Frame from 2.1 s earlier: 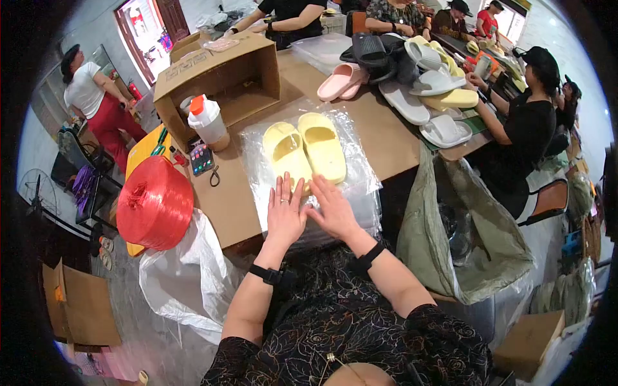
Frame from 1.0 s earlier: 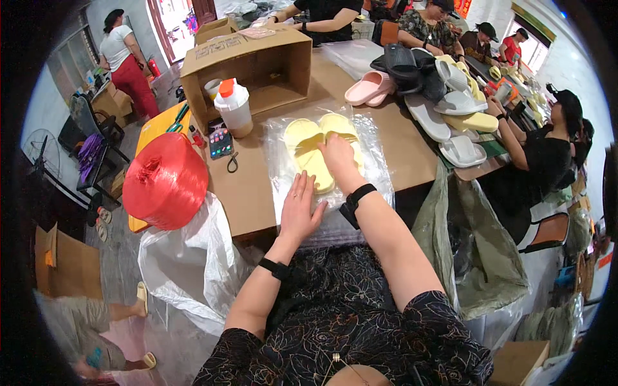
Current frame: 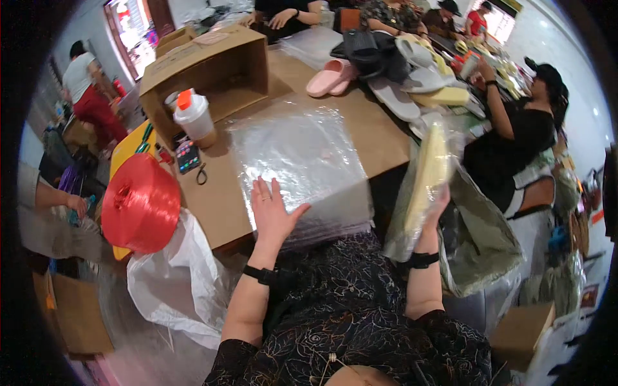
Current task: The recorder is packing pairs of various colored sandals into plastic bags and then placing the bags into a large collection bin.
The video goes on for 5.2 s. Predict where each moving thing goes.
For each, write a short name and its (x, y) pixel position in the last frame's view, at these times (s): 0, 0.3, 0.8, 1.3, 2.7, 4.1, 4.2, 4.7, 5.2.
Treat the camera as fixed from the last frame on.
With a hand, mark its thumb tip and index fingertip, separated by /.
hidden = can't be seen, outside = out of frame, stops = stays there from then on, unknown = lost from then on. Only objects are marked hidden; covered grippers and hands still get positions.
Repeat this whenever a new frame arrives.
bagged pair of yellow sandals: (427, 183) (472, 213) (442, 203) stops
pair of white sandals: (396, 98) (396, 98) (396, 98) (396, 98) (370, 122) (322, 154) (321, 154) (330, 138) (310, 158)
right hand: (435, 180)/(433, 174) (478, 218)/(476, 212) (444, 182)/(447, 184) (405, 168)/(418, 167) (349, 155)/(353, 142) (336, 151)/(316, 148) (341, 154)/(321, 154) (343, 140)/(341, 131) (313, 148)/(315, 134)

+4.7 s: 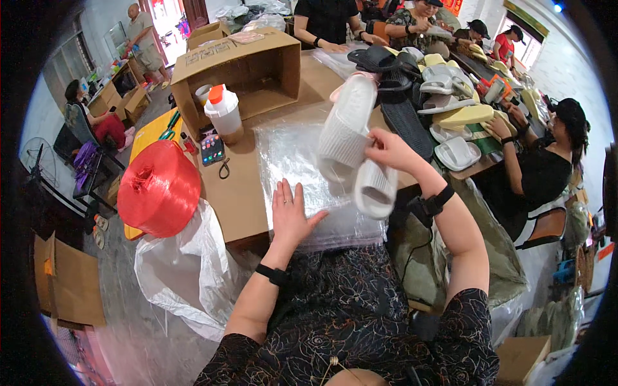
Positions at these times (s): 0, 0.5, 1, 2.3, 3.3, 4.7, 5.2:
pair of white sandals: (357, 150) (335, 167) (324, 167) (340, 181) (383, 223) (410, 215) (412, 216)
left hand: (325, 212)/(296, 184) (324, 212)/(300, 187) (326, 212)/(303, 185) (316, 215)/(296, 186) (320, 223)/(318, 196) (326, 203)/(320, 195) (322, 206)/(319, 199)
right hand: (369, 153)/(367, 143) (339, 157)/(342, 144) (332, 158)/(327, 151) (340, 174)/(347, 178) (398, 221)/(396, 220) (421, 219)/(420, 207) (424, 219)/(424, 207)

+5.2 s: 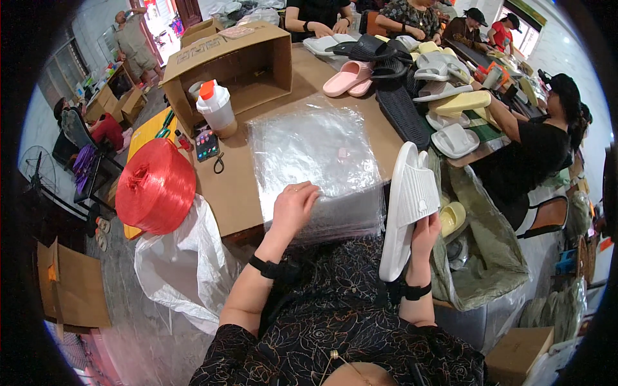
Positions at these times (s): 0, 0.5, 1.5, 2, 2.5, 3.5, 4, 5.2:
pair of white sandals: (409, 205) (409, 204) (428, 199) (425, 202) (352, 225) (358, 239) (362, 226) (315, 157)
left hand: (317, 196)/(315, 189) (315, 200)/(314, 189) (327, 217)/(325, 189) (324, 210)/(324, 188) (309, 184)/(311, 190) (318, 197)/(316, 193) (325, 200)/(330, 194) (273, 215)/(264, 191)
right hand: (422, 208)/(422, 195) (420, 208)/(420, 196) (439, 208)/(439, 196) (434, 208)/(433, 198) (366, 237)/(365, 221) (371, 238)/(367, 225) (361, 224)/(368, 221) (369, 208)/(372, 199)

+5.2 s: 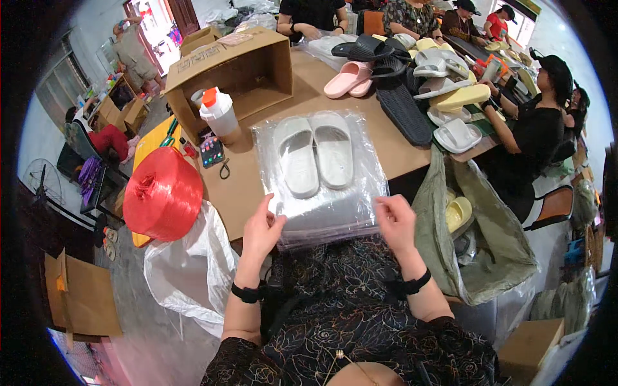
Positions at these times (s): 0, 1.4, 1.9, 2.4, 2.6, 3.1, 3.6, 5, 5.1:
left hand: (282, 219)/(271, 196) (274, 222)/(275, 219) (271, 215)/(273, 215) (274, 201)/(270, 204) (285, 197)/(280, 186) (315, 207)/(314, 185) stops
right hand: (376, 208)/(378, 199) (389, 204)/(387, 200) (384, 193)/(383, 194) (376, 176)/(380, 180) (376, 176)/(381, 179) (337, 198)/(340, 177) (366, 194)/(376, 173) (315, 201)/(320, 175) (315, 192)/(326, 168)

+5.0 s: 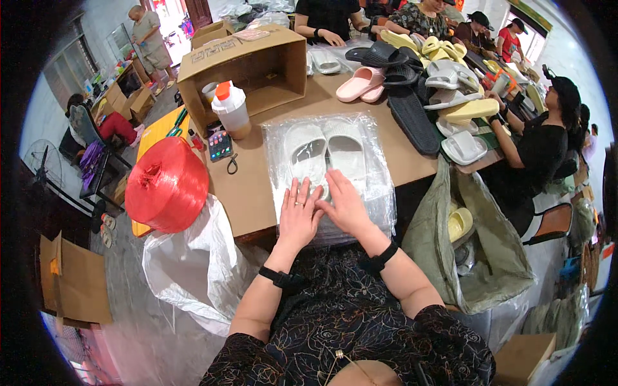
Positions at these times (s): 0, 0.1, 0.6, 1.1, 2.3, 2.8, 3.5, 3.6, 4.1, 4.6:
pair of white sandals: (325, 157) (325, 157) (322, 152) (362, 166) (459, 225) stops
clear plastic bag: (326, 164) (326, 164) (325, 159) (362, 170) (459, 225) stops
pair of black sandals: (414, 120) (414, 120) (414, 120) (414, 120) (414, 120) (403, 109) (332, 132) (329, 126) (325, 135) (314, 144)
left hand: (321, 209)/(319, 186) (323, 210)/(318, 185) (322, 210)/(313, 182) (323, 218)/(297, 182) (324, 213)/(302, 185) stops
right hand: (320, 200)/(327, 175) (321, 192)/(333, 169) (317, 146)/(331, 144) (368, 165)/(374, 167) (425, 146)/(441, 143) (402, 136)/(412, 131) (391, 118)/(371, 123) (387, 104)/(361, 108) (333, 153)/(346, 145) (338, 140)/(335, 127)

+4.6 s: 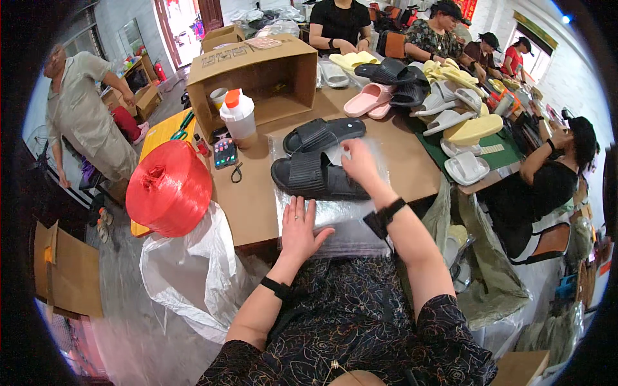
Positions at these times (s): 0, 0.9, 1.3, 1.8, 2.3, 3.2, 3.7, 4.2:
pair of black sandals: (321, 159) (326, 164) (403, 182) (427, 225) (415, 230) (412, 231) (407, 231) (377, 235)
clear plastic bag: (332, 198) (332, 198) (332, 198) (332, 198) (332, 198) (332, 198) (333, 187) (332, 183)
left hand: (331, 229)/(311, 201) (334, 231)/(313, 201) (329, 208)/(307, 185) (330, 221)/(328, 204) (338, 226)/(333, 205) (328, 214)/(327, 206) (320, 200)/(320, 200) (317, 193)/(320, 197)
right hand: (344, 157)/(342, 144) (340, 156)/(337, 150) (414, 185)/(426, 169) (436, 235)/(451, 223) (426, 235)/(439, 222) (424, 236)/(434, 225) (418, 236)/(427, 226) (380, 243)/(389, 231)

